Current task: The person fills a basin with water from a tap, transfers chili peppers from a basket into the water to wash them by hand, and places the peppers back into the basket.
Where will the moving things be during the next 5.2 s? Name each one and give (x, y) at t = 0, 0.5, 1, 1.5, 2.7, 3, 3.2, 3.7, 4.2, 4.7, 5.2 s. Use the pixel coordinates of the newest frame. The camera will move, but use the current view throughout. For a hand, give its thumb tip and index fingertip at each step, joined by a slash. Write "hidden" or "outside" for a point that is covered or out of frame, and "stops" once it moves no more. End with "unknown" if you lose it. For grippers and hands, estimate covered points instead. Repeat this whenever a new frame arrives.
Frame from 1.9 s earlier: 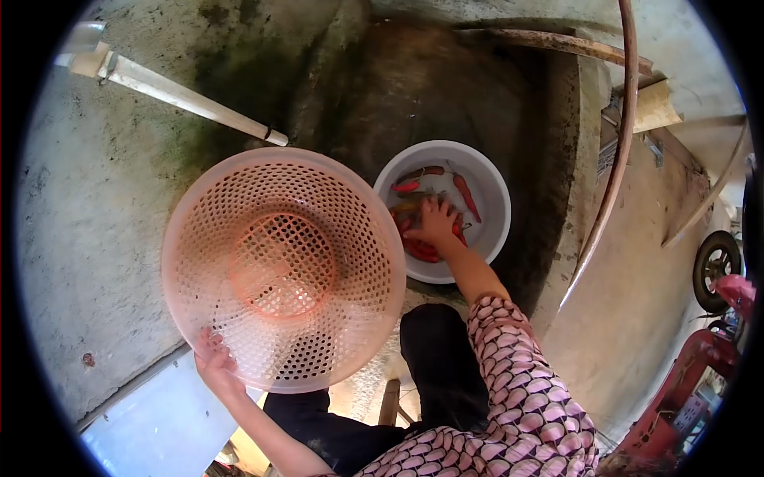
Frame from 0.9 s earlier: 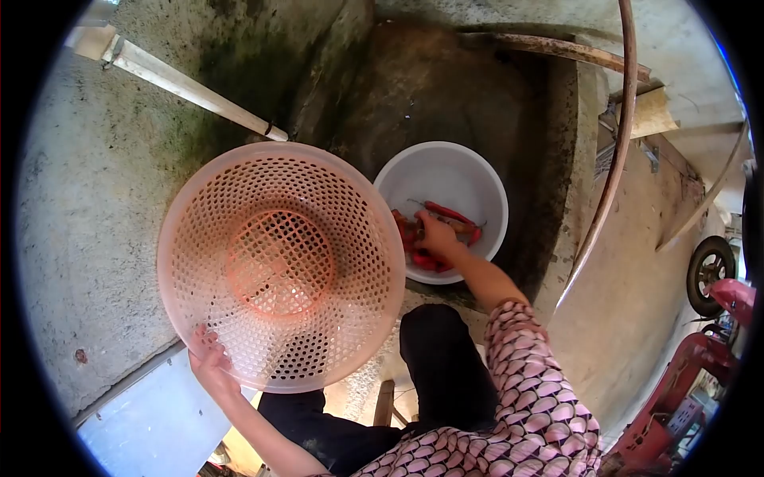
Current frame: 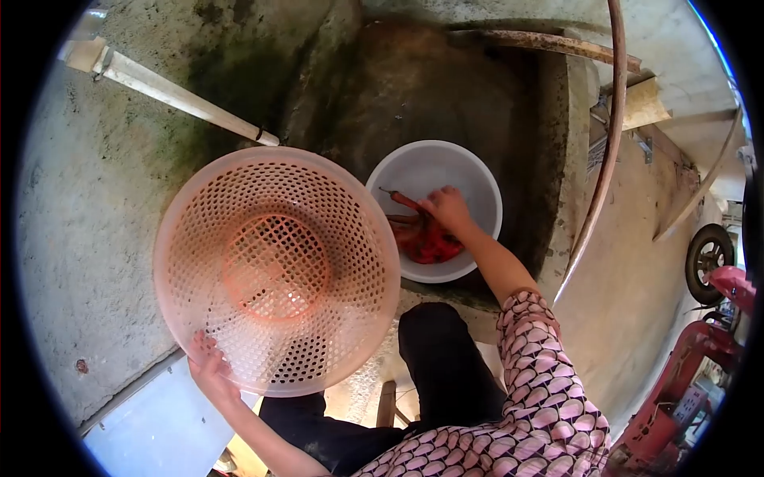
pink perforated plastic basket: (276, 271) (276, 270) (276, 269) (275, 273) (290, 295) stops
bunch of red chili peppers: (425, 231) (433, 235) (436, 223) (427, 237) (304, 270) (305, 269) (306, 268) (309, 265) stops
left hand: (216, 354)/(200, 332) (215, 351)/(198, 330) (215, 352)/(198, 331) (217, 356)/(200, 333) (233, 370)/(215, 348) stops
right hand: (422, 217)/(432, 200) (400, 245)/(407, 218) (435, 228)/(433, 196) (427, 244)/(424, 219) (436, 232)/(460, 207) (405, 255)/(405, 236) (434, 248)/(429, 232) (400, 222)/(391, 194) (416, 255)/(417, 236) (442, 224)/(449, 209) (391, 246)/(401, 228)

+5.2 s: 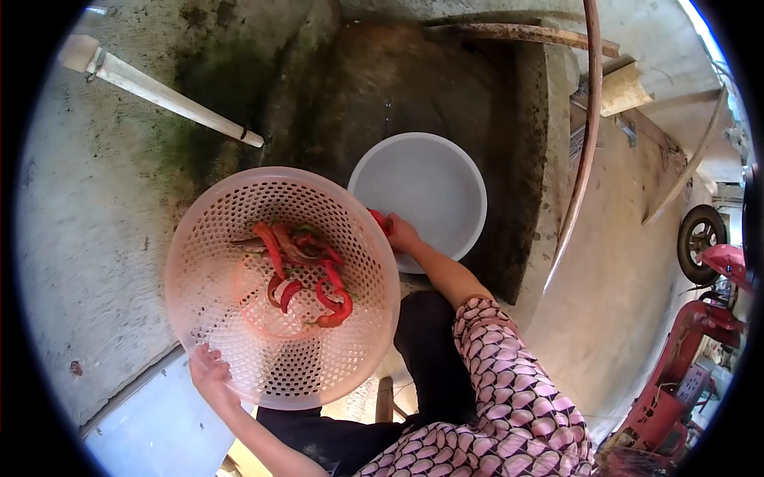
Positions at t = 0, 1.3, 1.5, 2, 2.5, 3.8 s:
bunch of red chili peppers: (301, 264) (301, 263) (301, 263) (299, 265) (305, 290) (304, 274)
right hand: (378, 240)/(387, 222) (399, 225)/(400, 215) (411, 236)/(408, 227) (416, 247)/(421, 231) (337, 288)/(323, 234) (413, 222)/(408, 221)

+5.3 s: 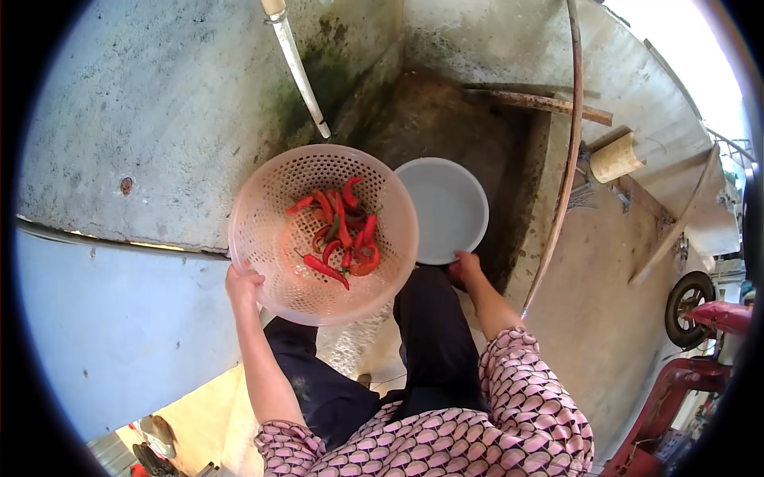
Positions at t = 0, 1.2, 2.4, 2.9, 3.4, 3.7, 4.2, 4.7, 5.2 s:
white plastic basin: (437, 211) (476, 142) (432, 206) stops
bunch of red chili peppers: (340, 233) (339, 232) (344, 229) (340, 232) (350, 229) (366, 217) (442, 192) (437, 216) (437, 216)
left hand: (258, 275)/(250, 262) (261, 276)/(248, 260) (262, 270)/(244, 245) stops
right hand: (454, 251)/(454, 253) (455, 152)/(457, 145) (451, 227)/(451, 221) (321, 228)/(342, 184) (350, 230)/(365, 191) (362, 219)/(372, 175) (433, 187)/(455, 167) (396, 228)/(400, 218) (383, 228)/(382, 226)

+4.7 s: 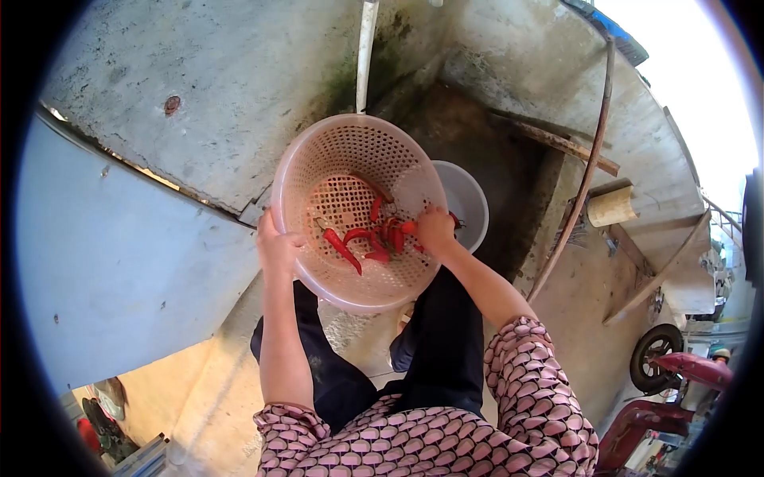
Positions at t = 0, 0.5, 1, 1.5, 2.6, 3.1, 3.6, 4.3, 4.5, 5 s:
pink perforated plastic basket: (357, 213) (354, 215) (350, 217) (347, 215) (350, 216) (347, 215) (354, 218) (360, 215) (358, 216) (339, 204)
left hand: (298, 236)/(280, 208) (296, 238)/(279, 210) (295, 240)/(279, 212) (295, 239)/(280, 212) (292, 238)/(278, 211) (295, 238)/(279, 212) (294, 237)/(278, 212) (296, 237)/(283, 208) (294, 238)/(281, 208) (274, 240)/(258, 209)
right hand: (418, 226)/(424, 217) (415, 222)/(414, 220) (432, 206)/(435, 199) (338, 265)/(347, 231) (403, 202)/(408, 186) (386, 206)/(391, 196) (466, 211)/(471, 200) (374, 276)/(365, 273) (378, 257)/(378, 250) (466, 227)/(472, 219)

